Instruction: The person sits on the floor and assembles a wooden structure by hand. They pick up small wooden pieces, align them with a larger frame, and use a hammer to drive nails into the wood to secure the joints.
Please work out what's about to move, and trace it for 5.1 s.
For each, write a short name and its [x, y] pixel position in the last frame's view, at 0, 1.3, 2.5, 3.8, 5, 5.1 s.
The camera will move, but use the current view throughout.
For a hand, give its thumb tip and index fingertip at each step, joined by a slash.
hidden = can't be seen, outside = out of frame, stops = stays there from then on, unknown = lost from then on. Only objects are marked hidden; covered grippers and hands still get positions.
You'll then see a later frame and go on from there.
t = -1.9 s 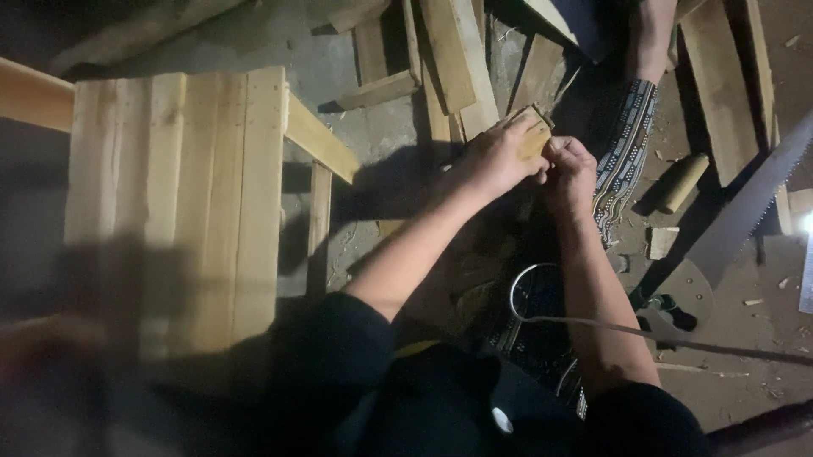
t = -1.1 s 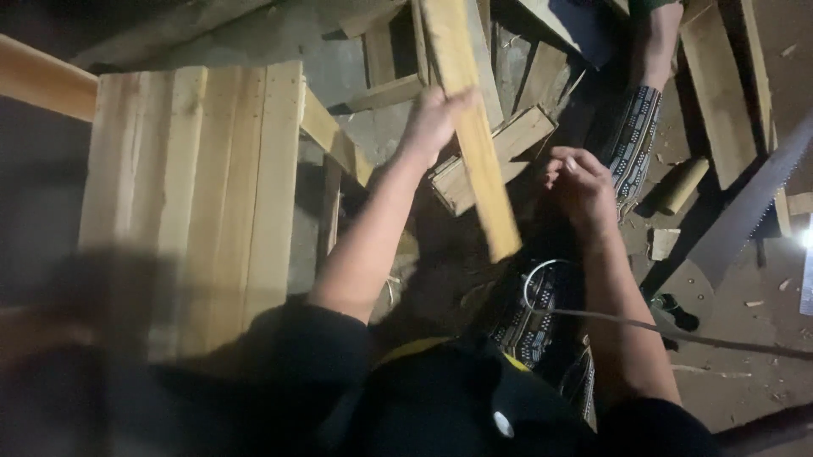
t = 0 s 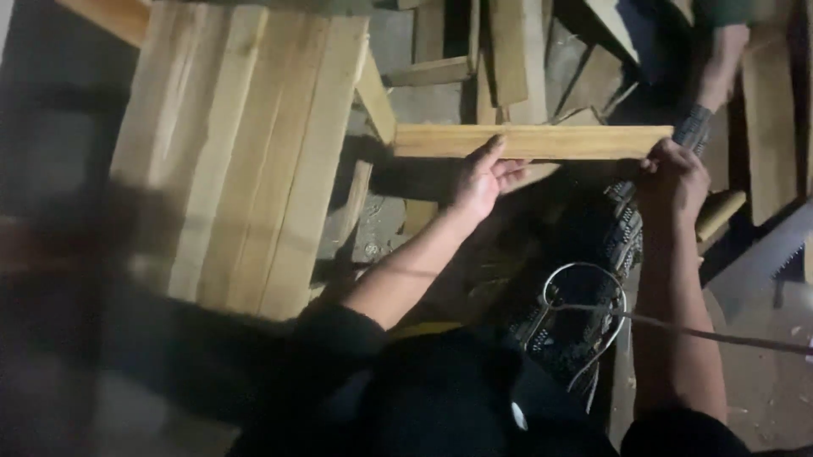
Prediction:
long narrow wooden slat: [531, 142] [483, 172] [478, 167] [481, 178] [475, 183] [473, 183]
left hand: [499, 146]/[508, 138] [473, 200]/[481, 223] [560, 134]/[566, 99] [571, 154]/[576, 118] [564, 157]/[564, 124] [563, 158]/[564, 124]
right hand: [665, 149]/[670, 149] [584, 124]/[577, 111] [772, 175]/[781, 179] [643, 221]/[651, 219] [599, 148]/[600, 149] [597, 147]/[596, 148]

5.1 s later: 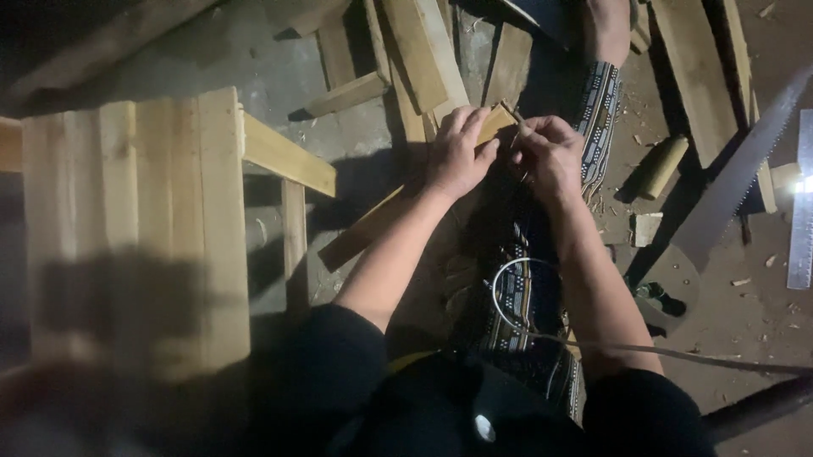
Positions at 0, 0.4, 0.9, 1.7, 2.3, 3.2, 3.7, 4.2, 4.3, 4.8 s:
long narrow wooden slat: [417, 188] [417, 195] [425, 196] [424, 204] [426, 203] [418, 199] [426, 199] [416, 186] [417, 184] [418, 194]
hammer with a long handle: [598, 317] [598, 317] [598, 317] [598, 317] [598, 317] [598, 317] [598, 317] [598, 317] [598, 317] [612, 307]
left hand: [498, 145]/[490, 112] [499, 151]/[490, 129] [506, 153]/[488, 158] [503, 157]/[503, 134] [498, 154]/[502, 129] [472, 123]/[492, 123] [477, 122]/[474, 111] [490, 103]/[485, 108] [486, 101]/[483, 109] [488, 114]/[486, 122]
right hand: [526, 127]/[526, 129] [546, 123]/[526, 103] [525, 109]/[530, 111] [507, 123]/[494, 101] [512, 128]/[496, 97] [506, 105]/[493, 101] [550, 84]/[573, 7] [686, 277]/[692, 268] [641, 303]/[649, 293] [599, 305]/[608, 300]

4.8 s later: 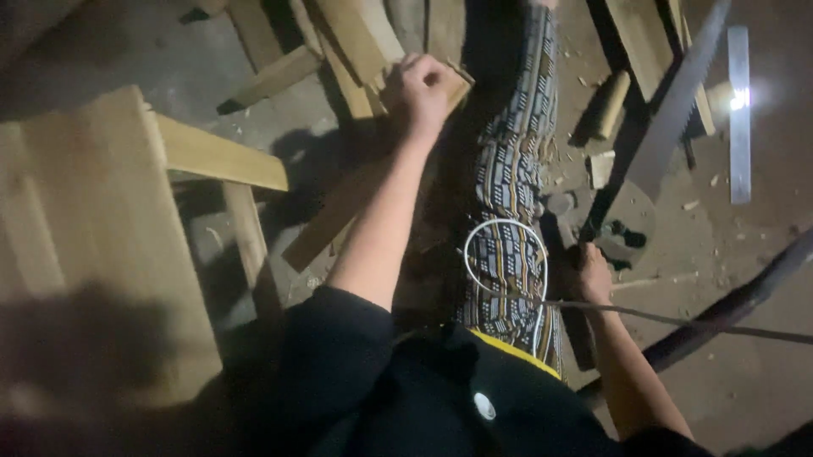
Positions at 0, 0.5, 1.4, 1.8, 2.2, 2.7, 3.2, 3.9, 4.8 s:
long narrow wooden slat: [376, 169] [375, 170] [388, 182] [397, 186] [401, 192] [391, 192] [385, 186] stops
hammer with a long handle: [583, 267] [606, 250] [466, 156] [450, 149] [437, 167] [452, 164] [462, 154] [441, 166] [481, 152]
left hand: [444, 72]/[442, 81] [445, 74]/[443, 81] [446, 87]/[448, 87] [458, 79]/[455, 91] [451, 98]/[450, 98] [450, 93]/[447, 101] [458, 95]/[450, 104] [444, 91]/[441, 94] [458, 92]/[451, 88]
right hand: [571, 259]/[579, 253] [607, 249]/[616, 239] [514, 124]/[524, 131] [516, 104]/[530, 117] [514, 123]/[527, 129] [516, 121]/[533, 129] [515, 123]/[527, 122] [511, 133]/[508, 129] [515, 126]/[527, 127]

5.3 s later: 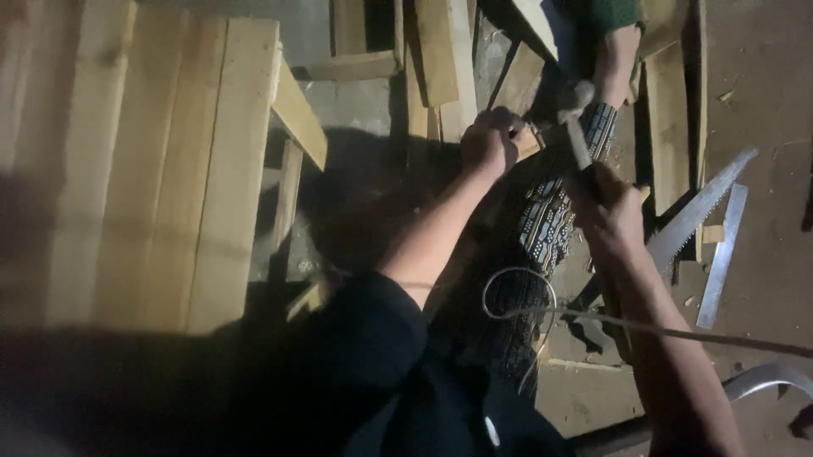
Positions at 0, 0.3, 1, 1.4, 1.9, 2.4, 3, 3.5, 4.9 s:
long narrow wooden slat: [427, 188] [428, 188] [425, 187] [422, 188] [421, 179] [425, 177] stops
hammer with a long handle: [593, 188] [590, 191] [595, 183] [594, 192] [635, 196] [610, 157] [600, 183] [594, 181] [595, 167]
left hand: [518, 126]/[518, 126] [517, 123]/[513, 126] [516, 131]/[510, 141] [511, 130]/[514, 133] [527, 145]/[508, 119] [525, 144]/[511, 117] [517, 131]/[508, 129] [514, 141]/[506, 141] [517, 146]/[513, 127]
right hand: [562, 179]/[572, 181] [562, 182]/[570, 187] [564, 180]/[569, 183] [565, 182]/[577, 178] [611, 191]/[623, 183] [564, 128]/[579, 116] [575, 146]/[575, 149] [563, 146]/[564, 157] [562, 139]/[572, 119]

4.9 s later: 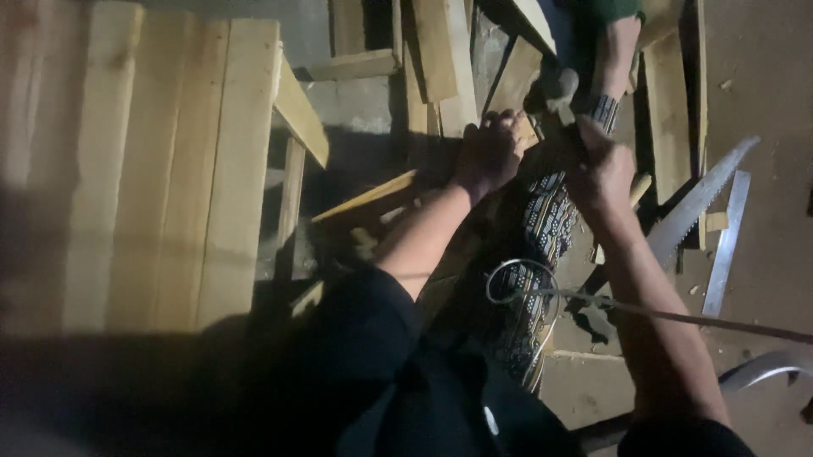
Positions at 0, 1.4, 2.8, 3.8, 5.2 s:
long narrow wooden slat: [426, 185] [454, 162] [526, 218] [501, 250] [550, 179]
hammer with a long handle: [592, 171] [573, 309] [569, 294] stops
left hand: [520, 154]/[514, 136] [528, 139]/[518, 102] [555, 227]/[571, 167] [577, 197]/[589, 176] [534, 190]/[560, 157]
right hand: [559, 146]/[567, 126] [566, 281]/[574, 285] [615, 209]/[619, 139] [584, 195]/[585, 182] [632, 223]/[646, 208]

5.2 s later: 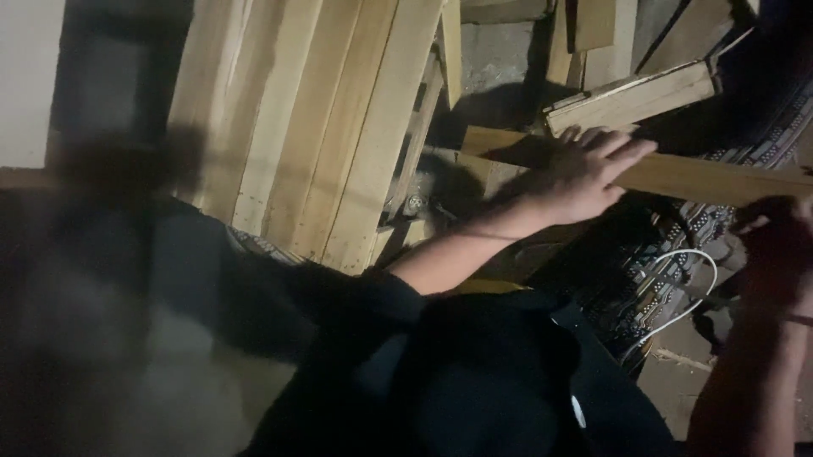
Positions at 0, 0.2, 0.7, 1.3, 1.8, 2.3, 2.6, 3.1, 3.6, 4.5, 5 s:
long narrow wooden slat: [642, 171] [602, 156] [533, 138] [527, 142] [537, 149] [537, 128] [533, 125] [529, 137] [530, 137] [527, 139] [523, 141]
hammer with a long handle: [651, 308] [651, 308] [651, 308] [651, 308] [651, 308] [651, 308] [651, 308] [650, 310] [707, 316] [752, 121] [748, 122]
small metal nail: hidden hidden hidden hidden [648, 94] [644, 70] [639, 65] [634, 76] [636, 76] [640, 80] [638, 83]
left hand: [620, 180]/[655, 143] [580, 163]/[615, 128] [539, 159]/[545, 116] [541, 160]/[550, 117] [620, 142]/[627, 94] [629, 112]/[633, 74] [624, 105]/[628, 66] [621, 114]/[622, 77] [623, 115]/[628, 75] stops
right hand: [741, 229]/[763, 213] [741, 189]/[745, 182] [647, 194]/[659, 197] [642, 133]/[669, 111] [626, 145]/[666, 116] [779, 183]/[794, 193] [683, 290]/[695, 291] [646, 281]/[655, 286] [716, 280]/[714, 285] [696, 88]/[715, 72] [689, 75]/[711, 66]

